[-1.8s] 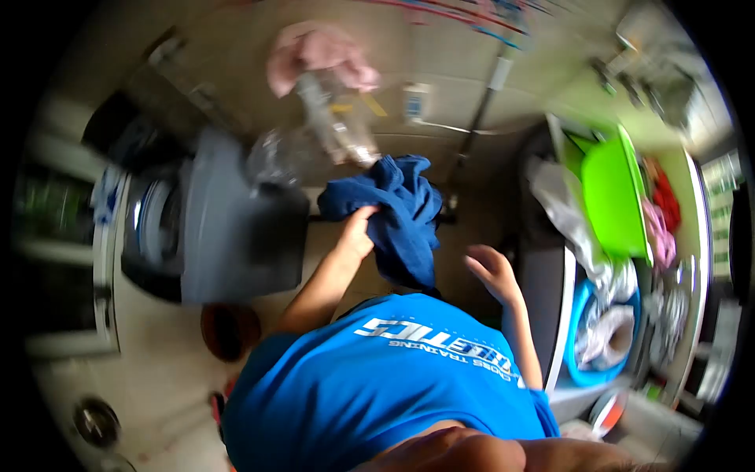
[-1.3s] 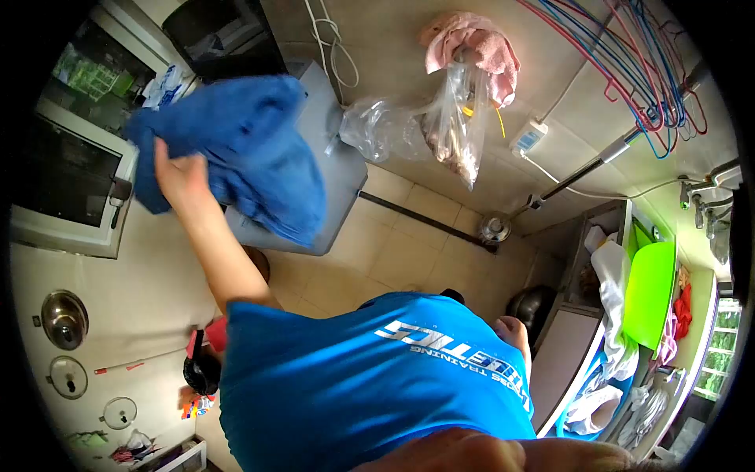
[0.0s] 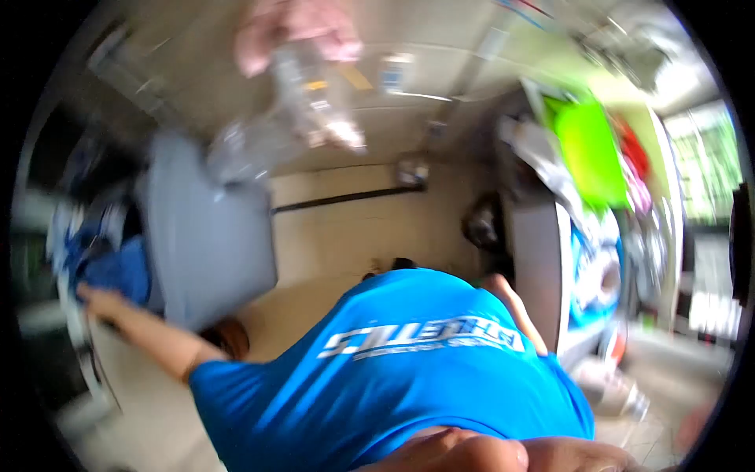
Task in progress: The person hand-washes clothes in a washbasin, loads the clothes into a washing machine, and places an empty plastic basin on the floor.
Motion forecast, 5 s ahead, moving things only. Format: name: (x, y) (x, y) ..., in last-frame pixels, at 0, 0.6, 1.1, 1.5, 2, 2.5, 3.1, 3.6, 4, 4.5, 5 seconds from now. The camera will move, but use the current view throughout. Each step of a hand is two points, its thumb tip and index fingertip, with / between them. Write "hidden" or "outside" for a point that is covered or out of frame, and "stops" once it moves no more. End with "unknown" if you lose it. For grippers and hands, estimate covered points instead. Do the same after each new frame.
light green plastic basin: (587, 153) (587, 153) (587, 153) (587, 153) (592, 152) (599, 140) (593, 130) (594, 134) (571, 137) (598, 148) (597, 148)
pink towel: (638, 191) (638, 191) (638, 191) (638, 191) (638, 191) (638, 191) (639, 208) (623, 200) stops
left hand: (91, 272)/(94, 289) (369, 242)/(366, 225) (454, 228)/(453, 212) (545, 191)/(545, 175) (624, 143)/(621, 139) (636, 129)/(636, 126) (636, 116)/(635, 112) (636, 113)/(633, 110) (639, 123)/(637, 120) (643, 138)/(643, 133) (642, 137)/(642, 133)
right hand: (480, 287)/(482, 287) (485, 310)/(486, 309) (600, 291)/(596, 286) (607, 285)/(605, 280) (597, 298)/(596, 295) (622, 248)/(625, 245) (638, 180)/(641, 171) (619, 184)/(616, 175) (617, 198)/(616, 193) (586, 175)/(585, 170) (580, 172)/(578, 167)

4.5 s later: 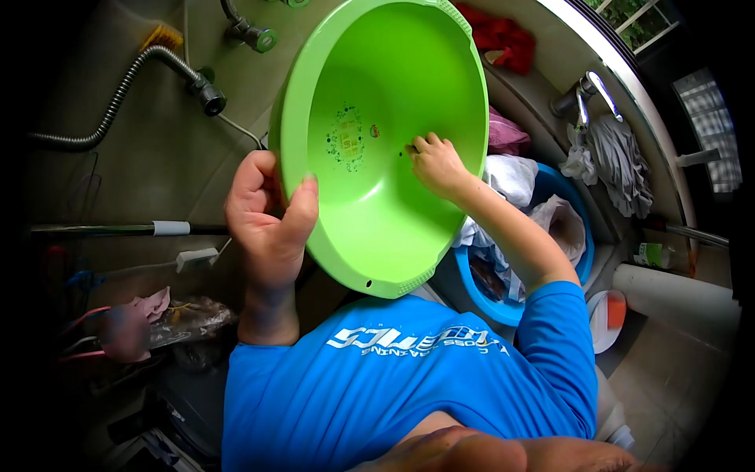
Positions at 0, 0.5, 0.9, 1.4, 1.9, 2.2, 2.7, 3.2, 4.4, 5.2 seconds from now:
light green plastic basin: (380, 144) (380, 142) (383, 140) (389, 137) (393, 141) (398, 139) (380, 129) (378, 123) (390, 115) (383, 134)
left hand: (311, 180)/(296, 177) (314, 173)/(300, 172) (310, 172)/(295, 172) (326, 171)/(310, 171) (327, 172)/(312, 172) (331, 168)/(318, 167) (307, 164)/(297, 161) (290, 154)/(285, 151) (310, 143)/(306, 137) (373, 318)/(368, 304)
right hand: (417, 165)/(414, 156) (409, 166)/(405, 159) (444, 129)/(445, 127) (428, 157)/(404, 137) (476, 212)/(469, 199) (481, 215)/(479, 209) (515, 200)/(512, 196) (510, 243)/(507, 246) (655, 80)/(678, 75) (446, 244)/(442, 237)

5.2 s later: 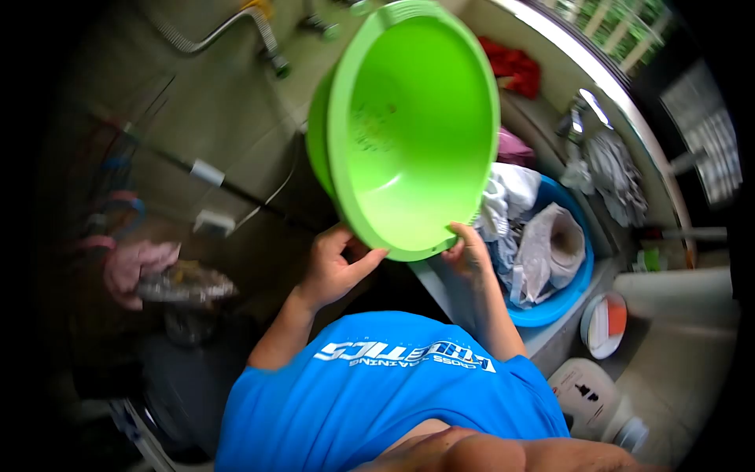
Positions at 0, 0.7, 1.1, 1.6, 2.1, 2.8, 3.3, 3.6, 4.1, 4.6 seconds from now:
light green plastic basin: (406, 132) (282, 259) (199, 324) (198, 422) outside outside (299, 446) (319, 435) (414, 378) (452, 348)
left hand: (383, 251)/(380, 236) (277, 347)/(284, 330) (230, 377)/(230, 367) (240, 451)/(236, 446) outside (316, 471)/(318, 463) (339, 391)/(338, 386) (340, 371)/(342, 363) (346, 283)/(343, 281) (308, 314)/(307, 308)
right hand: (453, 225)/(449, 222) (369, 300)/(370, 282) (250, 332)/(243, 317) (222, 349)/(218, 347) (223, 431)/(223, 429) (261, 463)/(263, 459) (264, 443)/(266, 439) (282, 439)/(284, 435) (396, 400)/(393, 401) (456, 379)/(459, 385)

